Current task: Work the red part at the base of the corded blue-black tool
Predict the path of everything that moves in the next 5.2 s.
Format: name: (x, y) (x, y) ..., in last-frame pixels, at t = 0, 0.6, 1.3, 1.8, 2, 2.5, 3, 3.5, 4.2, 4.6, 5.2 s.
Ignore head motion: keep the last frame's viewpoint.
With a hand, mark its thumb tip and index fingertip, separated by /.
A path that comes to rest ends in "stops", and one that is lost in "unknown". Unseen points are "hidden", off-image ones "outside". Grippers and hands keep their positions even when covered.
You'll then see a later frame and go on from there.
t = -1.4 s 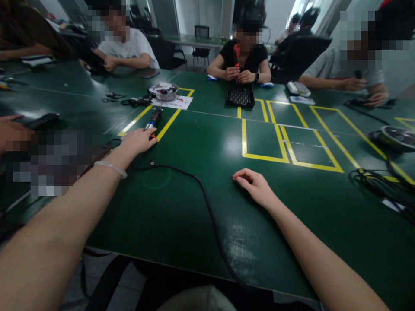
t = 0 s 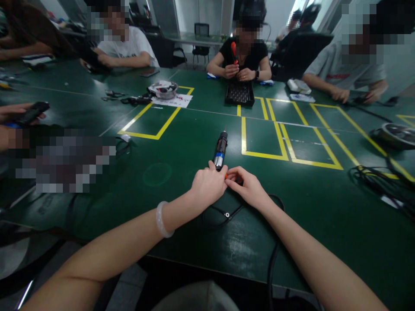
corded blue-black electric screwdriver: (219, 159) (222, 160) (222, 161) (222, 160) (223, 160) (219, 158) (219, 157) (192, 143) (153, 125) (151, 125) (165, 133)
left hand: (226, 179)/(224, 170) (229, 185)/(227, 168) (229, 184)/(227, 168) (229, 184)/(227, 168) (231, 183)/(228, 167) (222, 179)/(223, 166) (221, 181)/(222, 170) (195, 160)/(195, 151) (159, 137)/(156, 131) (159, 138)/(156, 128) (174, 147)/(170, 138)
right hand: (227, 181)/(227, 177) (231, 181)/(233, 177) (232, 182)/(231, 179) (232, 179)/(230, 178) (232, 179)/(229, 178) (228, 184)/(220, 176) (240, 170)/(237, 169) (242, 169)/(238, 169) (240, 171)/(236, 172) (238, 172)/(235, 173) (237, 172)/(233, 174)

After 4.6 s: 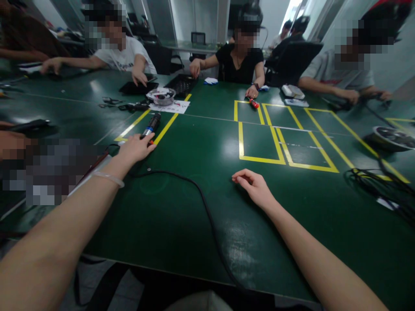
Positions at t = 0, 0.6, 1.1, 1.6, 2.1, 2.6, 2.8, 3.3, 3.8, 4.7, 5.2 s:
corded blue-black electric screwdriver: (148, 131) (163, 140) (201, 157) (222, 165) (222, 166) (223, 166) (222, 166) (222, 166) (221, 166) (161, 137) (152, 132)
left hand: (157, 145)/(153, 134) (171, 153)/(168, 144) (209, 175)/(207, 163) (227, 185)/(226, 173) (227, 190)/(225, 167) (227, 190)/(224, 167) (227, 190)/(224, 168) (227, 190)/(228, 174) (223, 187)/(224, 176) (168, 150)/(165, 141) (157, 143)/(154, 133)
right hand: (237, 178)/(233, 179) (236, 178)/(231, 179) (229, 186)/(224, 183) (227, 187)/(227, 184) (228, 186)/(231, 186) (229, 188)/(229, 187) (229, 188)/(229, 187) (229, 187)/(227, 188) (233, 183)/(229, 184) stops

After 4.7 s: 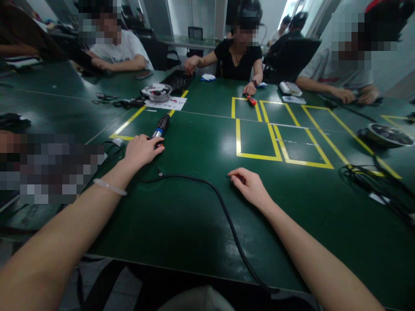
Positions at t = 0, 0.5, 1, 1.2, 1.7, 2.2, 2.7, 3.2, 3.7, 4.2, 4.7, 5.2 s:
corded blue-black electric screwdriver: (158, 134) (148, 129) (154, 130) (165, 139) (206, 156) (219, 162) (218, 163) (219, 163) (221, 163) (220, 162) (221, 163) (206, 157)
left hand: (164, 147)/(162, 139) (154, 140)/(150, 130) (161, 144)/(156, 134) (174, 151)/(169, 140) (212, 174)/(211, 160) (224, 185)/(224, 169) (224, 187)/(222, 167) (220, 184)/(221, 164) (223, 186)/(222, 163) (226, 185)/(226, 170) (229, 184)/(229, 170) (211, 178)/(211, 165)
right hand: (233, 177)/(228, 178) (232, 178)/(228, 179) (232, 179)/(227, 179) (232, 177)/(227, 179) (225, 181)/(222, 177) (224, 183)/(227, 181) (225, 182)/(227, 180) (225, 182)/(227, 180) (225, 183)/(227, 181) (230, 182)/(226, 181) (234, 181)/(227, 176) (239, 178)/(233, 173)

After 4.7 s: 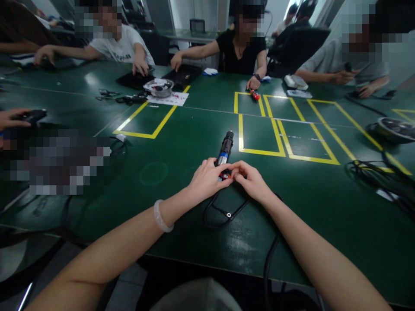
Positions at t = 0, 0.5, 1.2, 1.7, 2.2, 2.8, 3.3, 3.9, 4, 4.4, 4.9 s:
corded blue-black electric screwdriver: (222, 158) (208, 152) (160, 132) (150, 126) (152, 126) (195, 147) (221, 157) stops
left hand: (231, 179)/(231, 166) (212, 173)/(213, 160) (167, 146)/(166, 138) (159, 136)/(155, 130) (161, 141)/(158, 133) (205, 165)/(201, 156) (226, 179)/(225, 170) (224, 185)/(225, 167) stops
right hand: (235, 176)/(229, 171) (241, 173)/(235, 168) (240, 169)/(236, 169) (239, 169)/(235, 169) (238, 170)/(234, 171) (233, 173)/(228, 173) (224, 178)/(226, 176) stops

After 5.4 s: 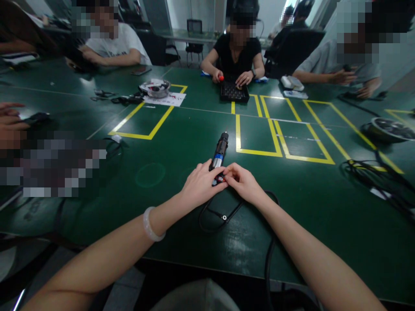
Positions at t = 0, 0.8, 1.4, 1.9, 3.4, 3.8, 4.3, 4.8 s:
corded blue-black electric screwdriver: (218, 159) (196, 151) (156, 132) (139, 125) (207, 155) (218, 160) stops
left hand: (225, 182)/(225, 171) (202, 171)/(201, 161) (164, 147)/(162, 140) (150, 137)/(145, 131) (216, 174)/(213, 166) (228, 182)/(224, 172) (224, 186)/(223, 168) (224, 185)/(223, 169)
right hand: (225, 178)/(225, 176) (239, 166)/(237, 166) (237, 168)/(235, 169) (236, 169)/(234, 170) (224, 177)/(222, 174) (224, 177)/(227, 177) stops

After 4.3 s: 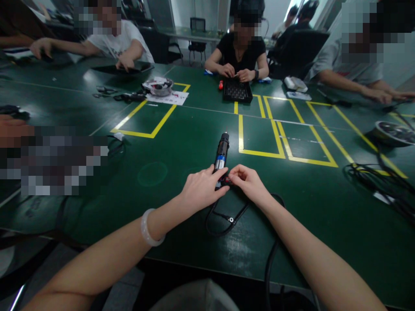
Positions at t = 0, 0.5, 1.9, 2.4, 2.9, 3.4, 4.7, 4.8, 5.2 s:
corded blue-black electric screwdriver: (220, 161) (220, 161) (221, 162) (222, 161) (221, 161) (204, 153) (148, 124) (148, 123) (154, 127)
left hand: (226, 187)/(226, 168) (227, 185)/(226, 169) (228, 186)/(227, 171) (228, 185)/(226, 172) (227, 180)/(226, 171) (207, 174)/(208, 163) (157, 136)/(153, 128) (157, 138)/(153, 127) (164, 141)/(159, 131)
right hand: (229, 176)/(231, 178) (227, 178)/(229, 179) (226, 178)/(230, 177) (226, 179)/(229, 179) (228, 176)/(229, 181) (236, 171)/(236, 174) stops

